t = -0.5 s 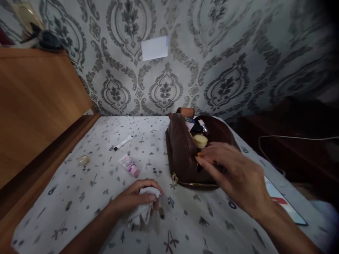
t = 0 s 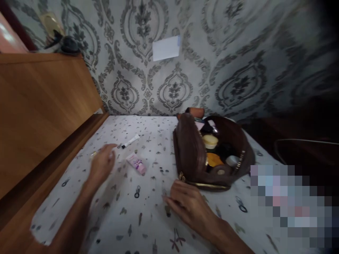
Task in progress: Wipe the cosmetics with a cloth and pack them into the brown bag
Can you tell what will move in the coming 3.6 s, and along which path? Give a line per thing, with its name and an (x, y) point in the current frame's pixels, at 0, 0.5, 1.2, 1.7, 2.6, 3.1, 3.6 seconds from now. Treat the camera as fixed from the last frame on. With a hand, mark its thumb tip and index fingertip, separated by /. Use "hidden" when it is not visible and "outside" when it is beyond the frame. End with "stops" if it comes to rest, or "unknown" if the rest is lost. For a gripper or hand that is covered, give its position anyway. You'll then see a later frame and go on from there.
small cream jar with pale yellow lid: (94, 155) (118, 154) (157, 191) (157, 190) (162, 185) (162, 187) (217, 155)
white cloth: (112, 155) (116, 166) (161, 190) (157, 196) (157, 202) (162, 210) (161, 207)
left hand: (115, 150)/(119, 146) (121, 158)/(122, 152) (168, 180)/(163, 174) (164, 177)/(164, 175) (161, 174)/(169, 180) (166, 183)/(169, 185) (166, 179)/(170, 187)
right hand: (164, 193)/(174, 210) (158, 201)/(159, 198) (164, 205)/(161, 181) (164, 203)/(166, 183) (170, 194)/(166, 184) (166, 203)/(169, 184) (224, 159)/(230, 153)

